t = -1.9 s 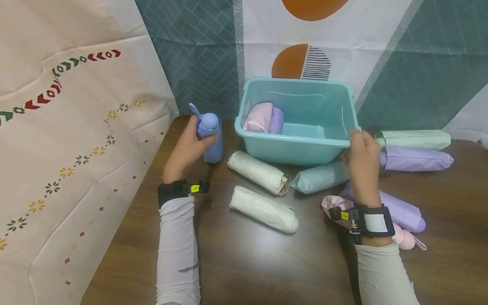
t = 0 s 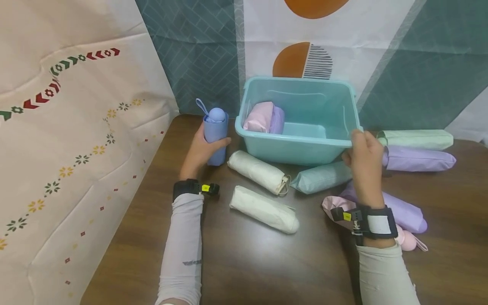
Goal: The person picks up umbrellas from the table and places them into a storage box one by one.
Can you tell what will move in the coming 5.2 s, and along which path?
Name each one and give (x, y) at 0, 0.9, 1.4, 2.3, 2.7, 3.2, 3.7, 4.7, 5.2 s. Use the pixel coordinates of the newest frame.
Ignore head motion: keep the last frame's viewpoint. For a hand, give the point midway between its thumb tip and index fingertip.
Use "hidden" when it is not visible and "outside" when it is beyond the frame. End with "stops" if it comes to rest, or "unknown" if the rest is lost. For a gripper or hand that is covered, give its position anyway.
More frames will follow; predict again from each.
blue folded umbrella: (217, 137) (220, 139) (215, 137) (212, 121) (217, 115) (220, 109) (218, 110) (228, 103) (235, 102)
left hand: (219, 128) (222, 130) (220, 127) (201, 104) (212, 101) (212, 96) (211, 100) (220, 90) (226, 92)

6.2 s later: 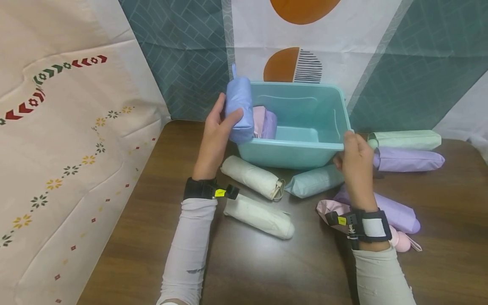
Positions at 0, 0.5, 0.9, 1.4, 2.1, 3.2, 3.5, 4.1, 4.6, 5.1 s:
blue folded umbrella: (240, 109) (249, 116) (289, 133) stops
cream folded umbrella with wrist strap: (252, 177) (252, 177) (252, 177) (252, 177) (252, 177) (251, 179) (251, 179) (223, 171) stops
left hand: (228, 102) (228, 99) (230, 101) (230, 101) (233, 107) (235, 156) (234, 159) (205, 153) (228, 167) (224, 165)

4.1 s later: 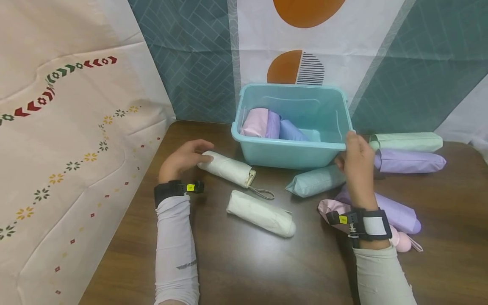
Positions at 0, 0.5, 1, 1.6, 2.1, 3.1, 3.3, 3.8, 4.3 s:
cream folded umbrella with wrist strap: (226, 169) (227, 168) (225, 166) (217, 164) (215, 161) (215, 162) (215, 162) (216, 156) (216, 144)
left hand: (209, 152) (231, 166) (227, 164) (220, 162) (221, 161) (229, 165) (229, 164) (226, 157) (220, 141)

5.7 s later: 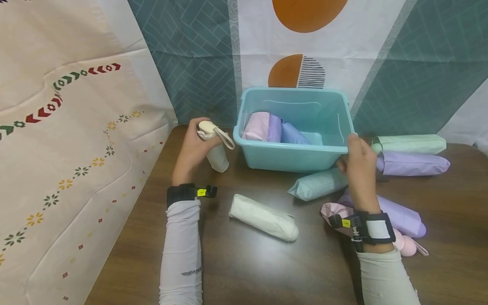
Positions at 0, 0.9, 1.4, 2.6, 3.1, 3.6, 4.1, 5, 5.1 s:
cream folded umbrella with wrist strap: (213, 147) (212, 147) (215, 144) (217, 143) (220, 141) (212, 137) (204, 134) (216, 126) (214, 123)
left hand: (212, 130) (202, 124) (208, 121) (219, 130) (220, 131) (212, 121) (203, 118) (207, 112) (208, 110)

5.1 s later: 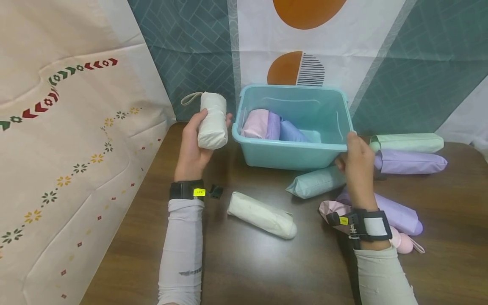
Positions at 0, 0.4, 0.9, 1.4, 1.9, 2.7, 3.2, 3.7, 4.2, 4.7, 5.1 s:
cream folded umbrella with wrist strap: (213, 120) (221, 117) (229, 114) (236, 113) (263, 118) (306, 124) stops
left hand: (206, 107) (214, 105) (218, 105) (218, 98) (235, 105) (230, 106) (231, 112) (230, 126) (241, 153) (255, 212) (250, 206)

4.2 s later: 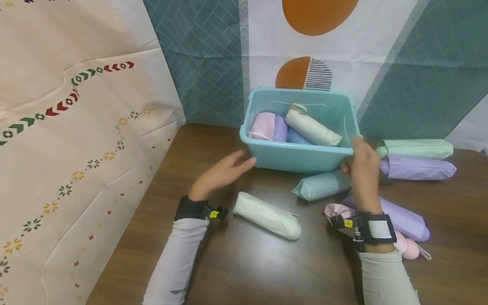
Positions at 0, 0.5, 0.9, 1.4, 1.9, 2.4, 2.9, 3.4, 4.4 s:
pale greenish-white folded umbrella: (268, 215) (267, 216) (261, 209) (260, 206) (257, 202) (249, 189) (234, 178) (226, 156) (227, 155)
left hand: (248, 154) (260, 211) (256, 205) (265, 205) (266, 204) (258, 188) (249, 169) (230, 140) (230, 144)

